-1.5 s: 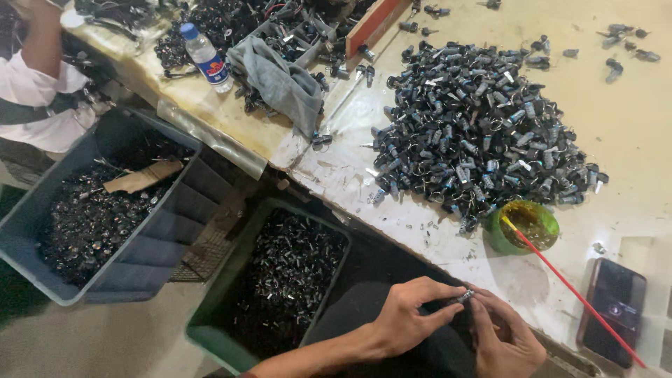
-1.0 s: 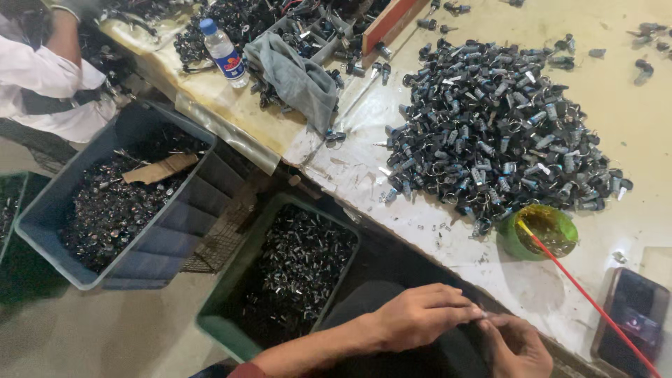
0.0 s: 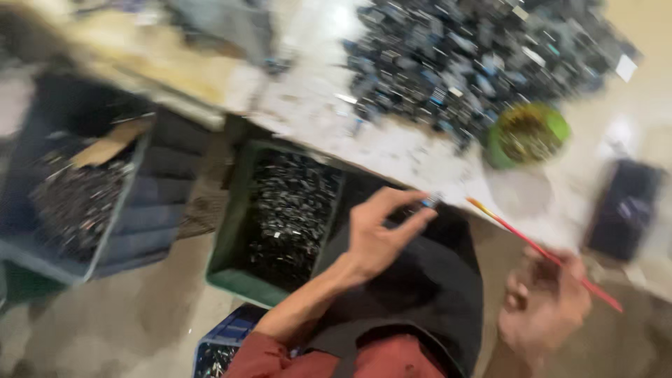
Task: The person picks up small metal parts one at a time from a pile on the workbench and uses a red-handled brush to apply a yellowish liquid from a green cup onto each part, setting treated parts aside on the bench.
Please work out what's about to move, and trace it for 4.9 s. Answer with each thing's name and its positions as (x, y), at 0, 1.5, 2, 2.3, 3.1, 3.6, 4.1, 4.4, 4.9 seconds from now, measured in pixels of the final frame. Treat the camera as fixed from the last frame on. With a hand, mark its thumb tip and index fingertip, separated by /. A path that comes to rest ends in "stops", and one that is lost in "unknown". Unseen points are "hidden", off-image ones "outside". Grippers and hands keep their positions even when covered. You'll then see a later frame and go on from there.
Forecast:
red-handled brush: (544, 253) (554, 165) (554, 165) (554, 165) (554, 165) (562, 240) (557, 263) (615, 239) (573, 190)
small lock cylinder with key: hidden (351, 112) (402, 159) (457, 221) (458, 225) (428, 205) (431, 210) hidden hidden
left hand: (430, 214)/(423, 195) (355, 122)/(346, 111) (404, 169)/(410, 143) (450, 236)/(454, 211) (448, 242)/(455, 214) (429, 220)/(425, 200) (433, 221)/(430, 201) (355, 199)/(342, 173) (367, 145)/(385, 115)
right hand: (580, 269)/(549, 265) (435, 219)/(457, 189) (460, 231)/(462, 221) (467, 228)/(469, 227) (516, 210)/(518, 211) (586, 249)/(575, 250) (571, 274)/(555, 265) (584, 233)/(580, 224) (443, 212)/(472, 182)

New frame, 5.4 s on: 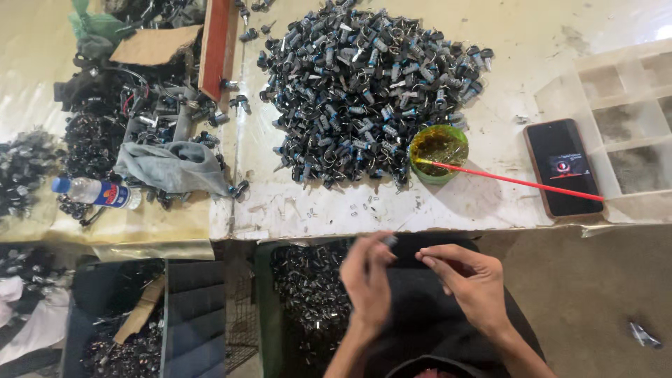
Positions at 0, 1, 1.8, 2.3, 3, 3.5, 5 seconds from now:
red-handled brush: (510, 180) (510, 180) (510, 180) (510, 180) (510, 172) (513, 247) (506, 170)
small lock cylinder with key: (390, 243) (426, 258) (438, 244) (437, 248) (405, 239) (397, 244) hidden
left hand: (381, 245)/(384, 233) (425, 269)/(424, 259) (424, 273)/(418, 229) (432, 274)/(420, 255) (404, 258)/(398, 236) (400, 256)/(387, 240) (351, 224)/(353, 201)
right hand: (431, 259)/(426, 249) (440, 260)/(439, 251) (450, 244)/(455, 242) (457, 248)/(459, 240) (517, 185)/(505, 179) (553, 253)/(531, 249) (420, 244)/(424, 211)

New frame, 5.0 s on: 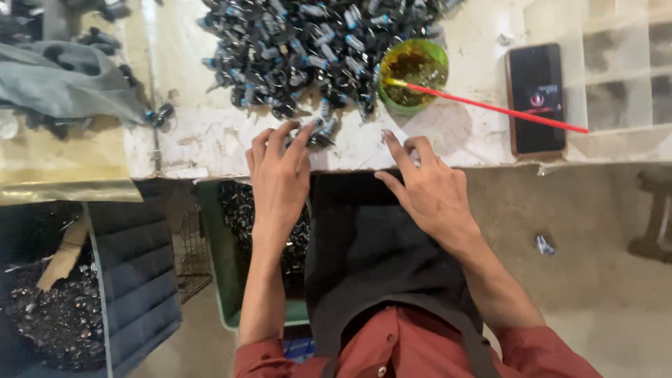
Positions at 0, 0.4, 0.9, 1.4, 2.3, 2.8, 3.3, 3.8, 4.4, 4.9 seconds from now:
small lock cylinder with key: (318, 132) (322, 140) (344, 175) (352, 176) (364, 151) (333, 144) (361, 156) (352, 170) (343, 184) (371, 171)
left hand: (305, 155)/(307, 127) (331, 143)/(319, 129) (350, 188)/(339, 172) (348, 186)/(352, 164) (339, 176)/(330, 154) (336, 162)/(332, 138) (360, 177)/(357, 149) (338, 179)/(326, 155) (331, 237)/(315, 226) (375, 189)/(373, 166)
right hand: (382, 178)/(388, 142) (387, 167)/(392, 137) (398, 153)/(392, 143) (392, 146)/(390, 141) (389, 105)/(391, 102) (369, 106)/(373, 106) (373, 113)/(375, 114) unknown

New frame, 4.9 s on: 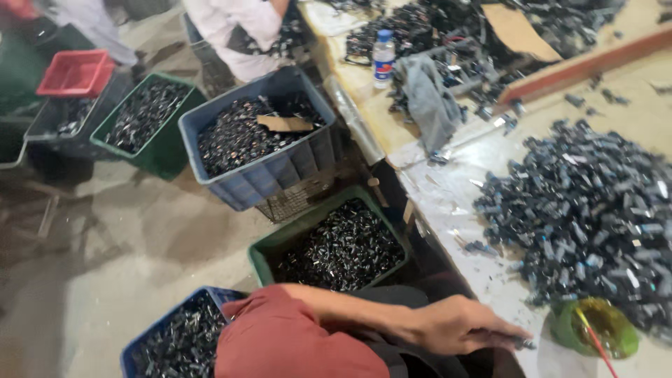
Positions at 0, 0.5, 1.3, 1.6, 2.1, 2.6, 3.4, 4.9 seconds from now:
red-handled brush: (601, 352) outside outside outside outside stops
small lock cylinder with key: (517, 341) (508, 303) (510, 320) (455, 279) hidden hidden hidden hidden
small lock cylinder with key: (478, 248) (478, 248) (478, 248) (478, 248) (487, 269) (500, 354) (506, 361) hidden
left hand: (504, 351)/(522, 342) (513, 317)/(518, 299) (505, 330)/(514, 312) (451, 289)/(459, 271) (482, 269)/(490, 261) (492, 338)/(494, 358) (495, 366)/(515, 356) (503, 292)/(504, 272)

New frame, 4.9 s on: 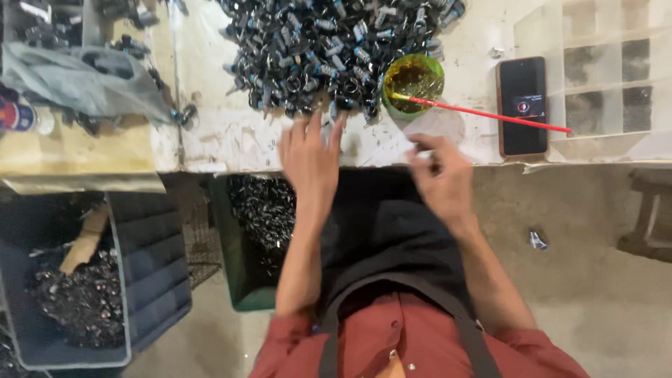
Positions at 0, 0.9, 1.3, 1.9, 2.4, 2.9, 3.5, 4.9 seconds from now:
red-handled brush: (480, 112) (480, 112) (480, 112) (480, 112) (496, 102) (509, 153) (486, 116) (486, 116)
small lock cylinder with key: hidden (353, 156) (351, 148) (397, 146) (363, 164) (372, 174) hidden hidden
small lock cylinder with key: hidden hidden hidden hidden hidden hidden (335, 117) (396, 189)
left hand: (336, 132)/(318, 119) (351, 164)/(357, 153) (357, 164)/(356, 148) (385, 185)/(379, 164) (369, 175)/(361, 160) (367, 186)/(358, 170) (345, 127)/(335, 115) (391, 198)/(390, 184)
right hand: (406, 153)/(411, 130) (392, 142)/(392, 140) (391, 118)/(389, 117) (399, 133)/(398, 129) (525, 102)/(500, 109) (540, 157)/(507, 158) (387, 178)/(388, 151) (405, 193)/(400, 181)

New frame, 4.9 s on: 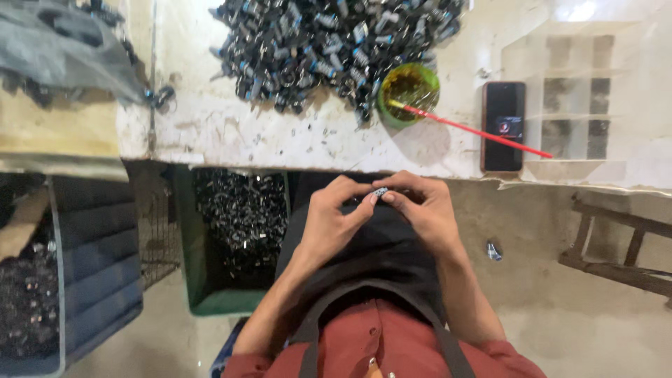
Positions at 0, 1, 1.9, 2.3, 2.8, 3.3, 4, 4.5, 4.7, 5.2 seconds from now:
red-handled brush: (469, 129) (503, 159) (472, 125) (472, 125) (472, 125) (472, 125) (452, 166) (471, 124) stops
small lock cylinder with key: (379, 193) (358, 169) hidden hidden hidden hidden hidden hidden hidden hidden
small lock cylinder with key: hidden hidden (309, 124) (324, 154) (378, 182) (387, 180) (362, 164) hidden hidden hidden
left hand: (374, 201)/(374, 187) (352, 180)/(343, 164) (311, 136)/(302, 109) (329, 163)/(320, 145) (379, 194)/(373, 174) (377, 197)/(379, 180) (365, 174)/(357, 155) (325, 175)/(306, 154) (363, 127)/(345, 111) (299, 141)/(286, 135)
right hand: (386, 197)/(382, 185) (523, 163)/(503, 160) (378, 178)/(380, 167) (387, 151)/(388, 151) (391, 184)/(395, 175) (392, 187)/(402, 179) (483, 161)/(463, 166) (436, 134)/(450, 119) (388, 153)/(400, 132) (380, 181)/(382, 157)

